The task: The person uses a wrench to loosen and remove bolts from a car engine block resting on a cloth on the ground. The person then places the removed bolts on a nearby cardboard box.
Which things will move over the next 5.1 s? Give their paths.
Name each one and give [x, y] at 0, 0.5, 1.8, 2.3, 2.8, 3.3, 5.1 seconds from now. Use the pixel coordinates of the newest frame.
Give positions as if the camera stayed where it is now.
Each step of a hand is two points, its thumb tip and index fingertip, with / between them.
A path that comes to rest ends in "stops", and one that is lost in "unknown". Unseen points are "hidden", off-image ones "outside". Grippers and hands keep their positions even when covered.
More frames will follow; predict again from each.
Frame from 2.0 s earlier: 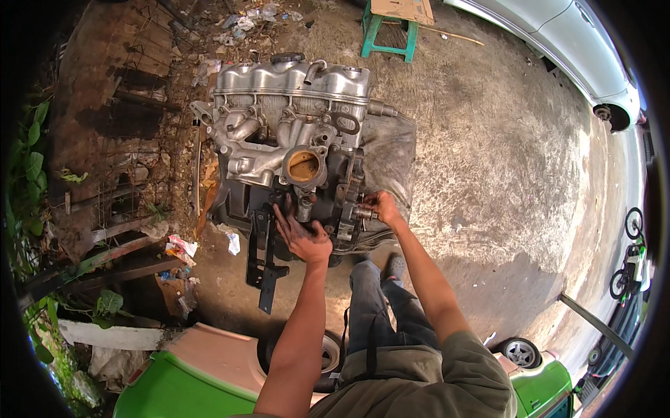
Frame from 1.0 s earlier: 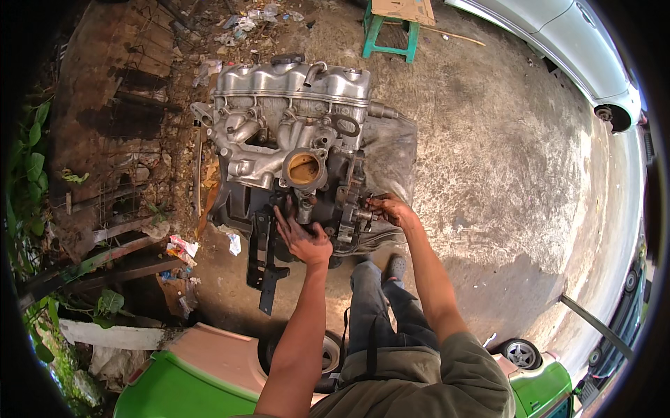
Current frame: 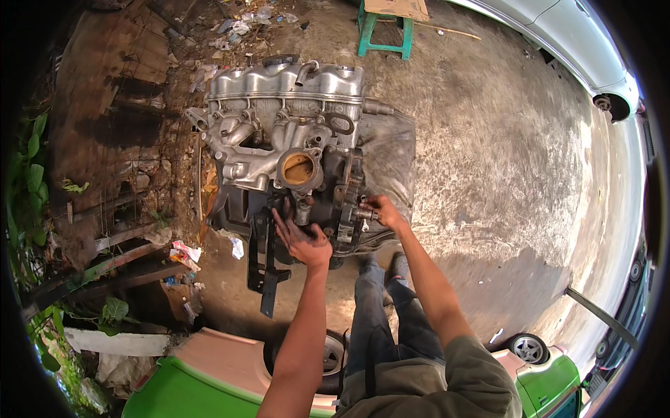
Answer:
left hand: [314, 219]/[286, 205] [308, 222]/[285, 207] [315, 232]/[315, 218] [319, 235]/[316, 220] [314, 236]/[317, 220] [315, 236]/[319, 219] [316, 241]/[319, 224]

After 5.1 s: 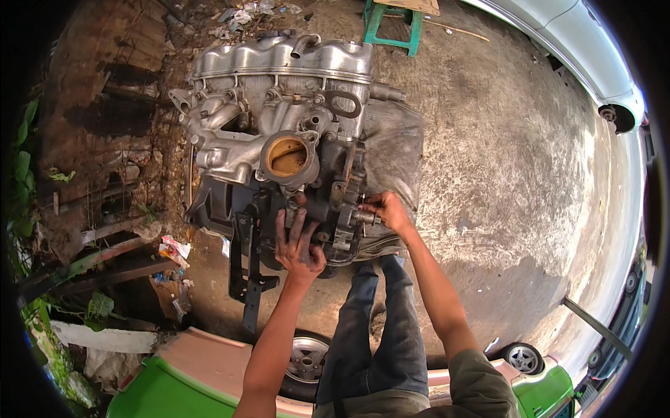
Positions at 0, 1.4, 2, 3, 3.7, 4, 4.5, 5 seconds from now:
right hand: [360, 208]/[364, 203] [366, 205]/[364, 201] [365, 205]/[363, 201] [377, 210]/[365, 197] [369, 204]/[367, 196] [361, 200]/[367, 197] [367, 197]/[371, 202] [384, 214]/[367, 201]

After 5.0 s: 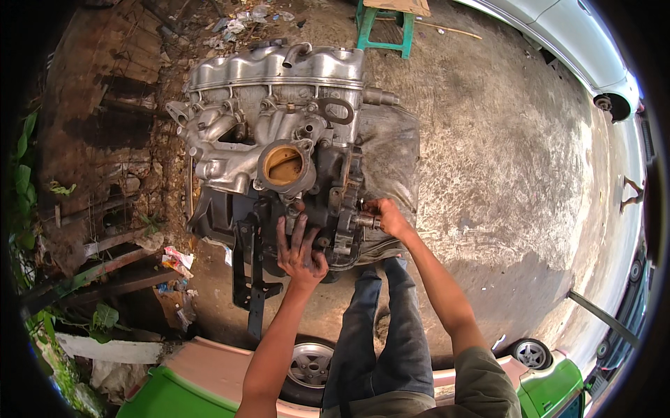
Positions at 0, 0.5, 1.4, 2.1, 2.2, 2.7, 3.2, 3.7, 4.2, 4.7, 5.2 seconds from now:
right hand: [385, 221]/[367, 208] [368, 216]/[365, 207] [382, 218]/[368, 203] [364, 199]/[366, 205] [365, 199]/[368, 207] [384, 219]/[365, 204] [362, 209]/[365, 209] [372, 218]/[364, 209] [357, 213]/[359, 207] [366, 206]/[369, 210] [364, 213]/[363, 206]

